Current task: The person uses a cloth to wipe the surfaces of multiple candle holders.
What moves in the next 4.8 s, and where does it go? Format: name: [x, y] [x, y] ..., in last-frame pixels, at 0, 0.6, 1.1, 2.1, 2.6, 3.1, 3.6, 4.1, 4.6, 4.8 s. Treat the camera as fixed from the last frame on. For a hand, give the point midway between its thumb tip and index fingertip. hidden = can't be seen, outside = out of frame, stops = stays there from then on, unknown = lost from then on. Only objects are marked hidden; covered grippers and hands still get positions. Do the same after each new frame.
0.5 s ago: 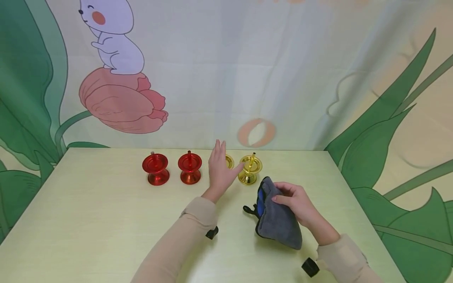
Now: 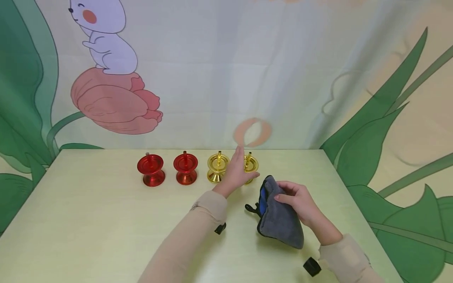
gold candle holder: [250, 167] [249, 168] [250, 174] [249, 191] [250, 193] [248, 194] [243, 194] [240, 194] [235, 194] [236, 194]
gray and blue cloth: [279, 215] [284, 216] [284, 215] [278, 197] [274, 209] [273, 215] [273, 209] [267, 199] [261, 201] [262, 202]
left hand: [249, 157] [246, 161] [249, 167] [249, 184] [251, 186] [252, 187] [249, 187] [246, 189] stops
right hand: [269, 186] [274, 187] [275, 187] [269, 169] [260, 178] [267, 179] [266, 179] [257, 183] [248, 192] [246, 194]

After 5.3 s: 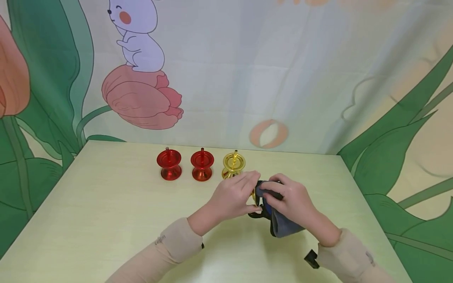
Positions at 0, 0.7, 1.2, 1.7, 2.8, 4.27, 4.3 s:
gold candle holder: [254, 195] [249, 191] [251, 189] [249, 191] [241, 194] [236, 190] [236, 190]
gray and blue cloth: [280, 211] [277, 212] [279, 212] [276, 211] [271, 215] [273, 204] [273, 204]
left hand: [258, 189] [256, 189] [257, 188] [255, 186] [248, 190] [242, 186] [242, 186]
right hand: [259, 188] [258, 188] [259, 187] [257, 183] [250, 190] [262, 171] [264, 171]

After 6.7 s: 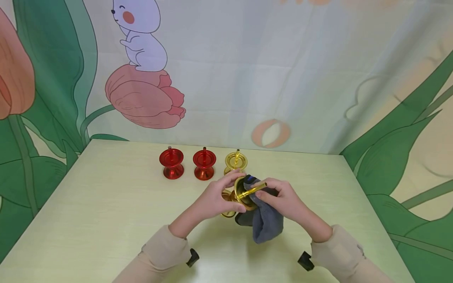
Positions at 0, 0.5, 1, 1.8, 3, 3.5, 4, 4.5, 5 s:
gold candle holder: [239, 196] [240, 195] [241, 192] [239, 194] [239, 190] [240, 199] [232, 193] [229, 182] [227, 182]
gray and blue cloth: [264, 214] [264, 212] [264, 210] [266, 212] [262, 211] [268, 213] [263, 192] [250, 199] [244, 209]
left hand: [245, 186] [246, 184] [244, 179] [245, 181] [245, 182] [246, 188] [234, 179] [227, 169] [226, 169]
right hand: [252, 187] [253, 186] [253, 182] [254, 185] [252, 183] [252, 190] [263, 168] [253, 176] [243, 185]

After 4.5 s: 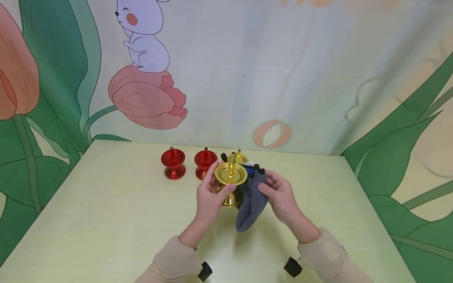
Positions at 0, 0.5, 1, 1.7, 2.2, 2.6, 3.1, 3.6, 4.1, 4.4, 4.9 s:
gold candle holder: [230, 182] [229, 182] [235, 189] [240, 192] [243, 193] [241, 189] [243, 190] [241, 189] [244, 183] [245, 183] [255, 193]
gray and blue cloth: [251, 199] [245, 209] [251, 212] [260, 212] [261, 211] [258, 211] [261, 211] [260, 210] [264, 206] [263, 205] [277, 211]
left hand: [228, 169] [227, 169] [233, 174] [237, 175] [235, 172] [239, 174] [235, 170] [240, 172] [237, 167] [242, 169] [252, 177]
right hand: [254, 176] [245, 185] [247, 184] [253, 184] [254, 184] [253, 183] [256, 183] [255, 182] [260, 180] [259, 180] [268, 184]

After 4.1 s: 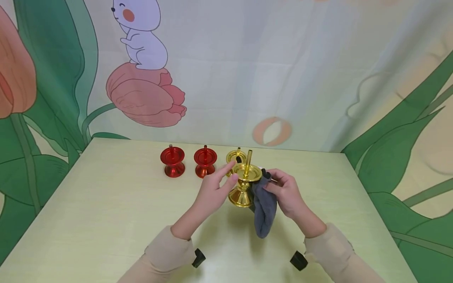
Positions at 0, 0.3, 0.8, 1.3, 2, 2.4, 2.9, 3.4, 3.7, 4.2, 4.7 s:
gold candle holder: [244, 182] [244, 182] [255, 191] [263, 192] [265, 177] [263, 177] [262, 180] [262, 175] [265, 173] [265, 171] [264, 167]
gray and blue cloth: [263, 204] [263, 204] [277, 209] [285, 209] [333, 186] [350, 184] [329, 189] [318, 188] stops
left hand: [236, 165] [242, 167] [252, 175] [262, 178] [264, 166] [262, 167] [261, 169] [262, 167] [264, 165] [264, 164] [262, 160]
right hand: [259, 179] [259, 178] [268, 183] [276, 183] [330, 164] [346, 158] [323, 162] [308, 163] [304, 164] [296, 168] unknown

